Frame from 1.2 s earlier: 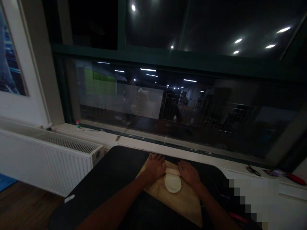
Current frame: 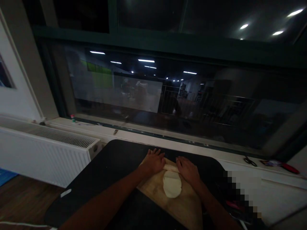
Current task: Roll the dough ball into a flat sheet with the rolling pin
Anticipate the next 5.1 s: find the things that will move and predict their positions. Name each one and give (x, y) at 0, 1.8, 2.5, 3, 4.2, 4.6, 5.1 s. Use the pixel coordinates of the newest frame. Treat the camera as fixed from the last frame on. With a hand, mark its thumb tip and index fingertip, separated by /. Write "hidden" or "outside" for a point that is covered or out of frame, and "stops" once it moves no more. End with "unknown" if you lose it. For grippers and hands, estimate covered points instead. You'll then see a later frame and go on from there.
wooden rolling pin: (171, 168) (172, 161) (172, 166) (171, 175) (171, 160) (171, 167) (175, 174)
left hand: (165, 159)/(165, 153) (163, 151)/(163, 152) (165, 160)/(164, 156) (162, 175)/(166, 163) (164, 152)/(163, 148) (165, 162)/(167, 157) (168, 172)/(170, 163)
right hand: (178, 159)/(177, 159) (177, 153)/(176, 154) (180, 159)/(179, 159) (179, 179)/(179, 171) (176, 150)/(175, 151) (180, 162)/(180, 161) (181, 170)/(180, 166)

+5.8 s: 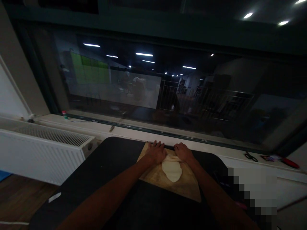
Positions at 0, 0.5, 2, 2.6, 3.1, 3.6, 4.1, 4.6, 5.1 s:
wooden rolling pin: (171, 158) (172, 167) (171, 156) (171, 168) (178, 174) (174, 158) (174, 157) (178, 167) (175, 172)
left hand: (165, 151)/(164, 145) (167, 164)/(167, 155) (165, 146)/(165, 146) (164, 168)/(168, 157) (170, 167)/(170, 157) (168, 151)/(168, 146) (168, 150)/(167, 143) (170, 160)/(172, 151) (169, 166)/(172, 158)
right hand: (176, 148)/(174, 148) (180, 163)/(179, 159) (176, 144)/(176, 147) (181, 169)/(181, 163) (190, 171)/(190, 172) (181, 150)/(180, 150) (181, 147)/(179, 145) (189, 166)/(187, 163) (186, 175)/(184, 167)

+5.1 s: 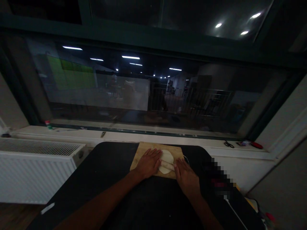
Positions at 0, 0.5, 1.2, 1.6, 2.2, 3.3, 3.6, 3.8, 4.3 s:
wooden rolling pin: (167, 165) (168, 155) (167, 152) (168, 162) (164, 168) (164, 146) (164, 145) (164, 144) (167, 150)
left hand: (161, 160)/(164, 153) (163, 149)/(164, 145) (160, 145)/(160, 141) (162, 156)/(163, 149) (156, 165)/(160, 156) (163, 138)/(157, 142) (163, 137)/(157, 141) (162, 136)/(157, 140) (159, 144)/(158, 143)
right hand: (176, 165)/(175, 160) (174, 145)/(173, 147) (174, 143)/(175, 146) (177, 163)/(177, 158) (175, 173)/(172, 166) (167, 135)/(169, 138) (166, 134)/(168, 138) (165, 134)/(167, 137) (173, 143)/(173, 144)

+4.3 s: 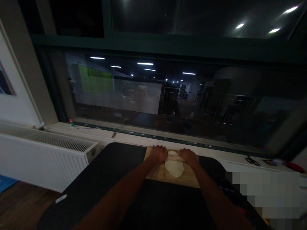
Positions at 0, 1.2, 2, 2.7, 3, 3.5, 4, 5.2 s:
wooden rolling pin: (174, 158) (166, 154) (174, 171) (166, 167) (164, 162) (167, 170) (167, 167) (166, 175)
left hand: (166, 151)/(165, 150) (158, 151)/(156, 147) (166, 168)/(168, 166) (158, 162)/(159, 160) (156, 155)/(155, 157) (158, 166)/(160, 160) (159, 161)/(160, 158) (156, 175)/(159, 165)
right hand: (181, 151)/(181, 152) (172, 147)/(170, 148) (182, 163)/(182, 168) (174, 160)/(173, 161) (169, 151)/(169, 156) (176, 166)/(175, 164) (175, 162)/(174, 160) (177, 179)/(174, 173)

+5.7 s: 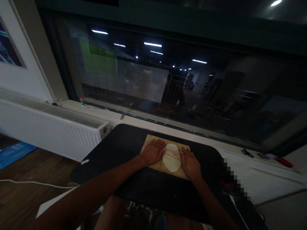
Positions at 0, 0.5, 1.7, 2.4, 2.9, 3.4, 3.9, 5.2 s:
wooden rolling pin: (173, 155) (173, 147) (172, 146) (175, 162) (172, 149) (172, 148) (170, 163) (176, 157)
left hand: (165, 149)/(168, 145) (167, 140)/(167, 136) (165, 140)/(164, 136) (166, 164)/(171, 155) (167, 144)/(167, 142) (165, 143)/(165, 140) (163, 156)/(167, 150) (170, 152)/(172, 146)

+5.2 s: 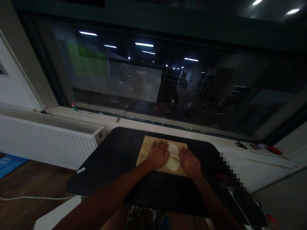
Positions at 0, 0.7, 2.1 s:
right hand: (180, 153)/(180, 150) (179, 160)/(178, 154) (181, 161)/(182, 155)

